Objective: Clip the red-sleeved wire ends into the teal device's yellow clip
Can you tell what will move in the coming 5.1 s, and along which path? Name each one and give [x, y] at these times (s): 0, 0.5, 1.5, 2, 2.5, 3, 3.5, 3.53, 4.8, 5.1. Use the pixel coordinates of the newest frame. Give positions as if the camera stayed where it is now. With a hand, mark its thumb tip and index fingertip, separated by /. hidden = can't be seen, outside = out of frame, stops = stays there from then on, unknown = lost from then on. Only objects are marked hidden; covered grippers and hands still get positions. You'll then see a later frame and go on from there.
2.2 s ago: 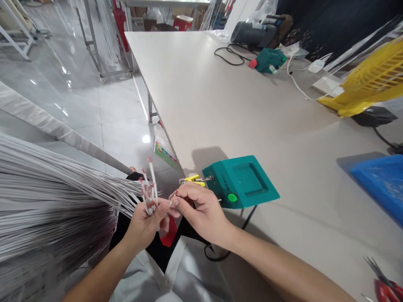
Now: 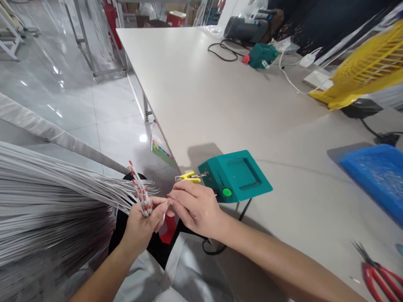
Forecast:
bunch of white wires with red-sleeved ends: [143, 199] [141, 198] [139, 204] [144, 203] [142, 200] [153, 202] [150, 182] [150, 182] [149, 186] [138, 192]
left hand: [167, 204]/[169, 206] [163, 199]/[165, 201] [162, 205]/[164, 202] [169, 212]/[171, 216] [167, 204]/[165, 200] [171, 206]/[169, 193] [174, 187]/[170, 172] [175, 188]/[170, 172] [171, 192]/[164, 179] [164, 200]/[162, 197]
right hand: [173, 199]/[168, 198] [179, 196]/[171, 193] [169, 202]/[163, 205] [171, 205]/[168, 212] [180, 207]/[179, 211] [181, 205]/[181, 206] [196, 178]/[199, 178] [197, 177]/[200, 179] [189, 191]/[187, 169] [178, 201]/[167, 193]

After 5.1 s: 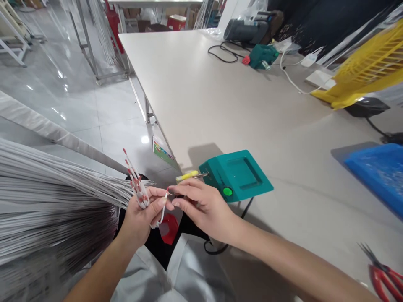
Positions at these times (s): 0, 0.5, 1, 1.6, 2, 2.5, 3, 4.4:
bunch of white wires with red-sleeved ends: [140, 191] [146, 194] [161, 196] [140, 195] [149, 199] [148, 201] [141, 200] [155, 200]
left hand: [166, 198]/[164, 196] [168, 205]/[170, 206] [182, 210]/[182, 190] [158, 195]/[163, 191] [168, 204]/[168, 206] [167, 206]/[168, 216] [165, 205]/[167, 211] [172, 205]/[171, 206]
right hand: [179, 200]/[169, 192] [180, 213]/[181, 222] [166, 207]/[163, 211] [173, 198]/[174, 204] [172, 196]/[171, 205] [172, 207]/[166, 201] [168, 207]/[167, 210] [182, 208]/[186, 213]

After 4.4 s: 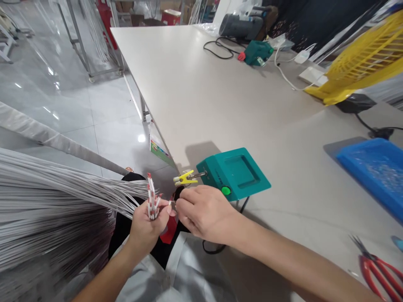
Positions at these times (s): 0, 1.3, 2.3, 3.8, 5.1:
bunch of white wires with red-sleeved ends: [152, 202] [153, 187] [143, 200] [135, 197] [138, 201]
left hand: [169, 206]/[169, 208] [175, 188]/[171, 175] [168, 206]/[166, 211] [156, 196]/[161, 190] [159, 204]/[157, 212]
right hand: [180, 209]/[184, 215] [192, 184]/[190, 173] [170, 206]/[165, 208] [172, 202]/[167, 206] [179, 201]/[172, 199]

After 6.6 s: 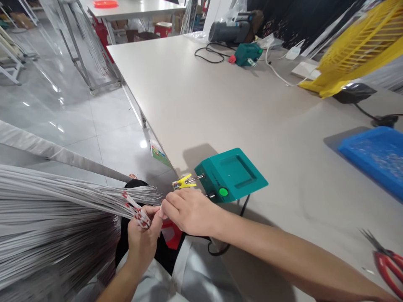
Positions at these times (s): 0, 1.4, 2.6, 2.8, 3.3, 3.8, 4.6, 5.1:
bunch of white wires with red-sleeved ends: [140, 215] [150, 201] [155, 194] [150, 197] [134, 204] [137, 209] [144, 209] [141, 213]
left hand: [163, 210]/[163, 214] [169, 200]/[168, 188] [175, 195]/[170, 184] [171, 195]/[167, 185] [158, 201]/[158, 203] [159, 207]/[159, 211] [166, 212]/[166, 211] [161, 215]/[169, 219]
right hand: [166, 209]/[169, 209] [196, 180]/[188, 176] [190, 188]/[185, 175] [190, 190]/[185, 175] [169, 205]/[160, 203] [174, 197]/[169, 194] [158, 213]/[150, 209] [162, 208]/[162, 218]

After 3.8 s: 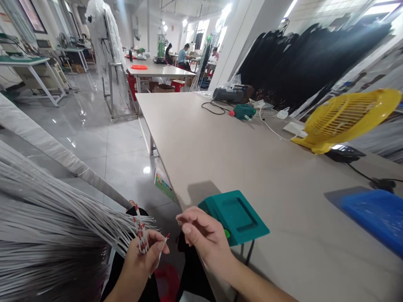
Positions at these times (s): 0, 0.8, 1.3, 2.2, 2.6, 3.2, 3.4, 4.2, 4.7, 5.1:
bunch of white wires with red-sleeved ends: [142, 237] [150, 237] [146, 241] [145, 239] [139, 239] [139, 239] [141, 237] [141, 237] [133, 243] [143, 246]
left hand: [164, 238]/[162, 244] [171, 244]/[170, 244] [165, 248]/[171, 254] [169, 242]/[168, 243] [160, 239]/[163, 244] [161, 247]/[162, 259] [164, 244]/[164, 254] [163, 241]/[163, 254] [161, 249]/[162, 256] [168, 255]/[165, 267]
right hand: [182, 228]/[177, 225] [164, 243]/[156, 238] [167, 239]/[166, 250] [171, 234]/[167, 237] [174, 233]/[169, 240] [167, 246]/[167, 249] [166, 243]/[166, 244] [168, 238]/[164, 242] [175, 237]/[170, 239] [171, 248]/[169, 255]

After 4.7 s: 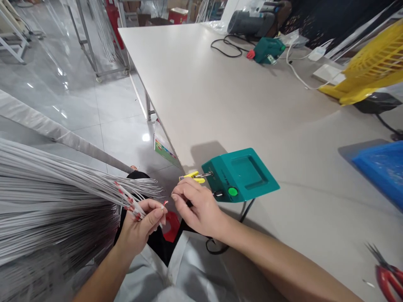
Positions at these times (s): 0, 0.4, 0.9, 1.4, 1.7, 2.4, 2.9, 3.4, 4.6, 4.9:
bunch of white wires with red-sleeved ends: [132, 206] [144, 208] [138, 200] [143, 203] [145, 203] [155, 206] [146, 206] [141, 206] [144, 204] [143, 203]
left hand: [162, 209]/[164, 214] [170, 214]/[168, 223] [163, 200]/[161, 206] [170, 208]/[169, 208] [168, 206]/[168, 207] [168, 209]/[167, 217] [165, 203]/[165, 213] [166, 206]/[168, 217] [170, 210]/[169, 221] [168, 207]/[169, 218]
right hand: [177, 198]/[171, 200] [173, 209]/[171, 215] [178, 202]/[171, 201] [174, 200]/[171, 205] [172, 208]/[169, 207] [175, 207]/[169, 208] [170, 204]/[164, 186] [168, 204]/[170, 213] [168, 209]/[166, 211] [171, 202]/[168, 210]

